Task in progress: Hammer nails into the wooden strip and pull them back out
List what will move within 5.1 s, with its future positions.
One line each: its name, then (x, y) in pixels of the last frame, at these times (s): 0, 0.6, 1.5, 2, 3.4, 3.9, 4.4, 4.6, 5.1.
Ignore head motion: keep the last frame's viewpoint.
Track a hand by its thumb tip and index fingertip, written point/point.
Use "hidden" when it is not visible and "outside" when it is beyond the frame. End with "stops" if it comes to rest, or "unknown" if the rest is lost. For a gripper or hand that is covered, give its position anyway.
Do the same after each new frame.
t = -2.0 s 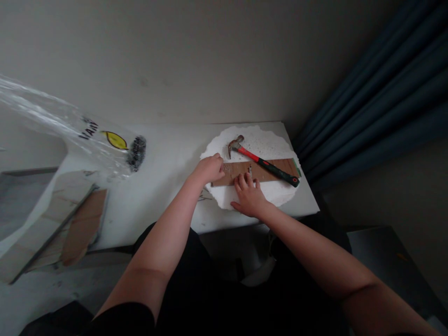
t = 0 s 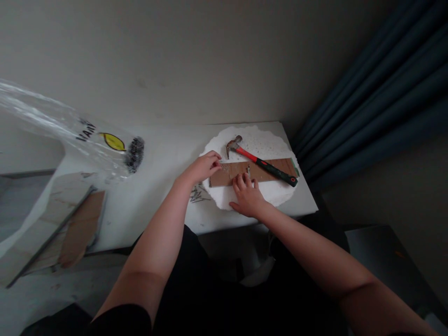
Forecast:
small metal nail: (219, 161) (194, 183) hidden hidden hidden hidden hidden hidden hidden
small metal nail: hidden hidden (216, 167) (217, 166) (218, 164) (220, 163) (214, 155) (194, 177) hidden
left hand: (220, 168)/(219, 170) (193, 188)/(193, 187) (217, 172)/(216, 171) (219, 172)/(217, 171) (216, 172)/(216, 174) (216, 172)/(217, 171) (209, 152)/(209, 152) (197, 177)/(195, 176) (202, 162)/(200, 161)

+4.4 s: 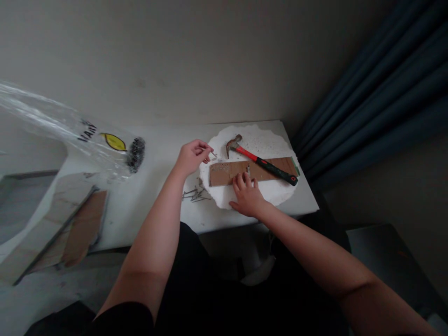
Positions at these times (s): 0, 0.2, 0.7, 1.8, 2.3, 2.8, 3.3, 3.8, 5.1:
small metal nail: (214, 154) (194, 176) hidden hidden hidden hidden hidden hidden hidden
left hand: (209, 151)/(209, 151) (197, 176)/(195, 175) (202, 162)/(200, 160) (216, 172)/(215, 170) stops

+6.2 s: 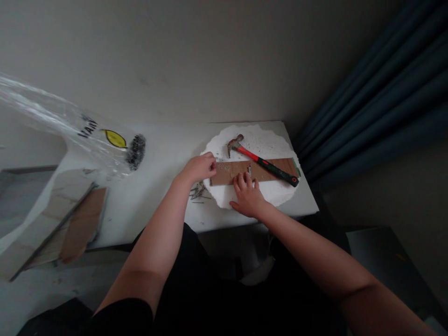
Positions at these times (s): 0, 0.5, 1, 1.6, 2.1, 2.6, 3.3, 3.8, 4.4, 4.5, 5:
small metal nail: (215, 165) (214, 165) (215, 165) (213, 164) (216, 163) (218, 163) (198, 187) hidden hidden hidden hidden
small metal nail: hidden hidden hidden hidden hidden hidden hidden hidden hidden (181, 188) (206, 165)
left hand: (214, 171)/(214, 170) (216, 172)/(213, 170) (216, 170)/(213, 169) (214, 171)/(213, 169) (215, 168)/(215, 167) (217, 168)/(215, 167) (199, 193)/(197, 192) (190, 187)/(188, 187) (183, 199)/(180, 196) (181, 191)/(179, 189) (206, 168)/(205, 166)
right hand: (231, 202)/(235, 179) (230, 202)/(235, 179) (231, 202)/(235, 179) (230, 202)/(235, 179) (231, 203)/(232, 181) (231, 203)/(231, 181) (232, 203)/(232, 181) (246, 179)/(246, 173) (283, 166)/(281, 167) (281, 165)/(279, 165) (258, 167)/(262, 163)

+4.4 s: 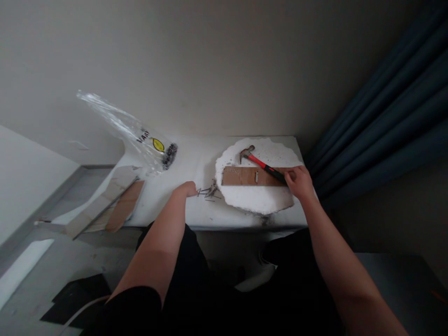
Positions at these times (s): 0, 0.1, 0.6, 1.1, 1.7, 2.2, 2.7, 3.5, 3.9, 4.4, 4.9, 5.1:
small metal nail: hidden (198, 186) (219, 166) (228, 167) stops
left hand: (198, 195)/(196, 193) (197, 188)/(196, 187) (219, 168)/(219, 167) (228, 170)/(229, 165) (225, 170)/(227, 169) stops
right hand: (287, 173)/(286, 174) (285, 172)/(284, 172) (264, 173)/(269, 170) (263, 167)/(268, 166) stops

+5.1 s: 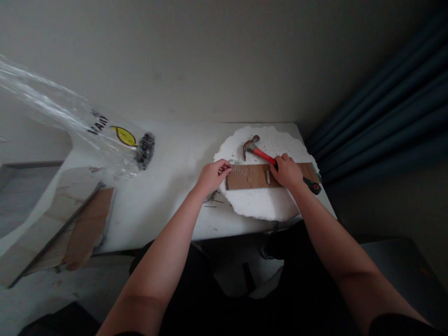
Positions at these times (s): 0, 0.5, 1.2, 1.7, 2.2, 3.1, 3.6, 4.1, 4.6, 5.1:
red and black claw hammer: (279, 166) (282, 163) (268, 177) (268, 181) (270, 178) (270, 181) stops
right hand: (272, 164)/(275, 163) (274, 161)/(277, 162) (268, 181)/(265, 183) (265, 183)/(263, 185) (267, 182)/(264, 184) (267, 184)/(264, 184) (266, 184)/(262, 182) (266, 185)/(262, 182) (264, 186)/(261, 187) (268, 186)/(264, 182)

